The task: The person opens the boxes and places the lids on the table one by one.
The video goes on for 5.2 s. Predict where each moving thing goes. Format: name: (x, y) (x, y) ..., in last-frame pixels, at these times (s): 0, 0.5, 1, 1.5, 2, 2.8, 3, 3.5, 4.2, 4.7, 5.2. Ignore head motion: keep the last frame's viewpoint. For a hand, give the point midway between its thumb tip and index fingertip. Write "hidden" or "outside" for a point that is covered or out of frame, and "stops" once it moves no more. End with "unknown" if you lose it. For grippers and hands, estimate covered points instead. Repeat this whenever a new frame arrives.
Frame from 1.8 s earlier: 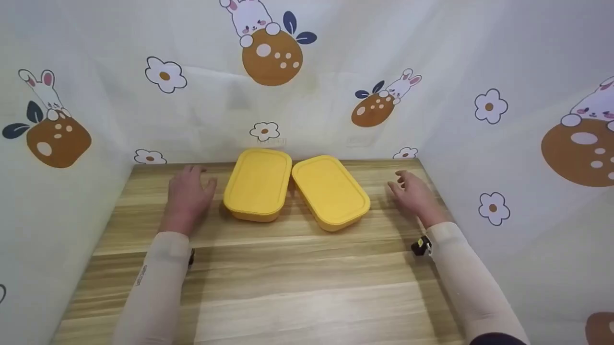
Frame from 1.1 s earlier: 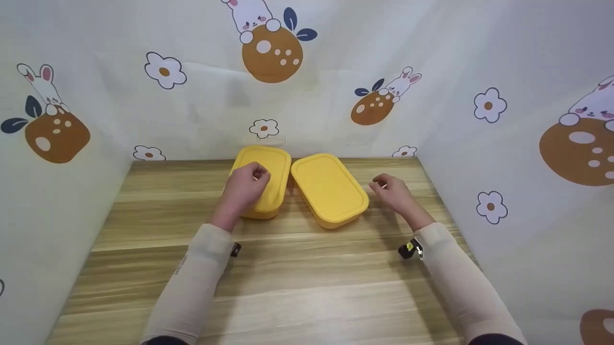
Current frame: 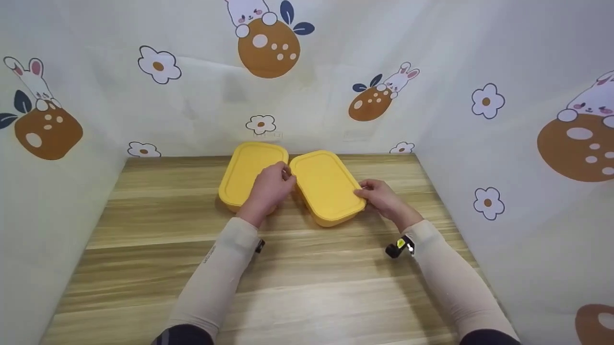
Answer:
yellow plastic box base: (327, 195) (327, 196) (329, 196) (330, 196) (330, 197) (323, 214) (323, 218) (321, 223) stops
yellow plastic lid: (327, 185) (327, 186) (329, 187) (331, 186) (330, 187) (324, 206) (324, 210) (321, 216) stops
left hand: (289, 178) (290, 173) (291, 169) (291, 168) (293, 169) (289, 179) (289, 182) (289, 187) (289, 189) stops
right hand: (350, 193) (350, 194) (354, 194) (355, 195) (355, 198) (348, 219) (347, 225) (345, 231) stops

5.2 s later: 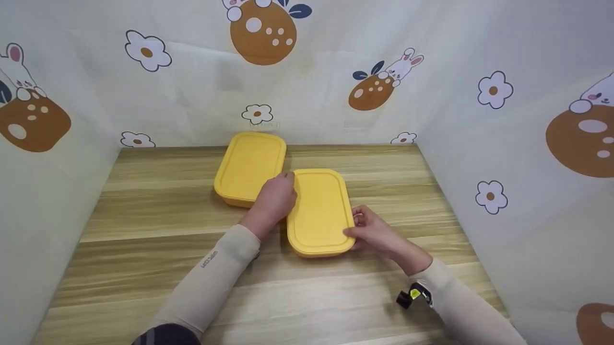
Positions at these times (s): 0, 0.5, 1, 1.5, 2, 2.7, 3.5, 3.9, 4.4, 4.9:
left hand: (288, 186) (293, 197) (301, 221) stops
right hand: (342, 228) (342, 225) (341, 222) (341, 222) (342, 205) (333, 173) (322, 176) stops

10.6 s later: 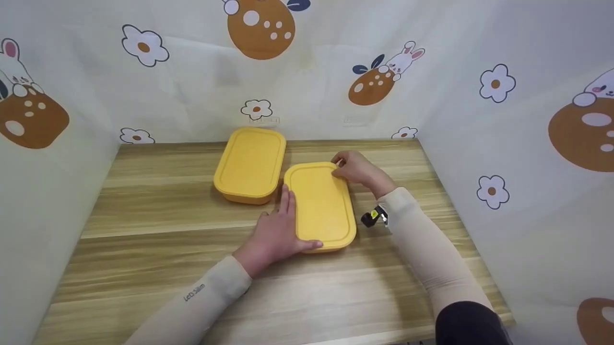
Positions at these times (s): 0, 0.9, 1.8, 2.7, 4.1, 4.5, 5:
yellow plastic lid: (319, 204) (320, 203) (320, 203) (320, 203) (336, 189) (339, 187) (344, 184)
right hand: (329, 173) (330, 174) (333, 176) (334, 176) (355, 164) (359, 163) (365, 159)

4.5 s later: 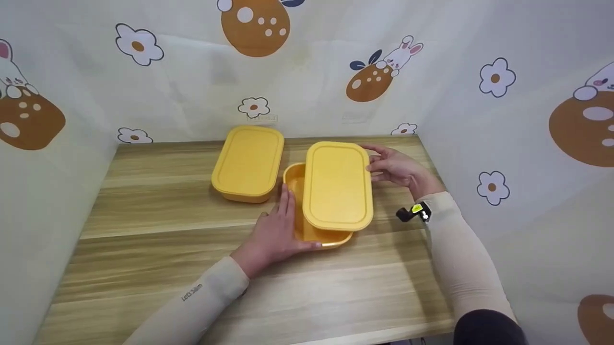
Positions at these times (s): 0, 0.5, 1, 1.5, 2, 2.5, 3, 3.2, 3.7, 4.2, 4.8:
yellow plastic lid: (338, 185) (343, 182) (349, 177) (362, 169) (374, 161) (385, 154) (393, 151) (395, 153) (400, 147) (410, 143) (422, 149)
right hand: (358, 160) (363, 156) (372, 151) (387, 144) (400, 136) (411, 127) (415, 120) (414, 119) stops

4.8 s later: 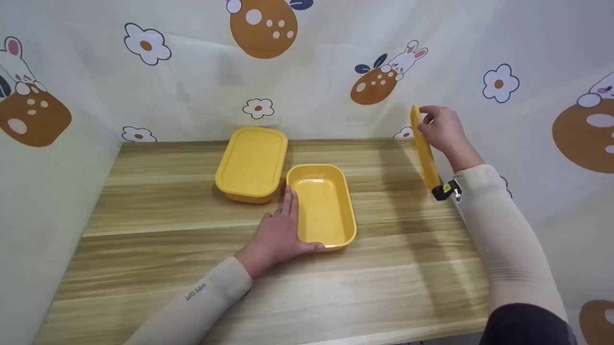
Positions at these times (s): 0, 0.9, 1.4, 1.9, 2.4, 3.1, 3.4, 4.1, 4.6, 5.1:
yellow plastic lid: (425, 152) (419, 158) (417, 161) (411, 163) (408, 165) (404, 167) (407, 163) stops
right hand: (415, 120) (402, 125) (399, 128) (394, 130) (393, 134) (386, 138) (384, 146) (380, 151) stops

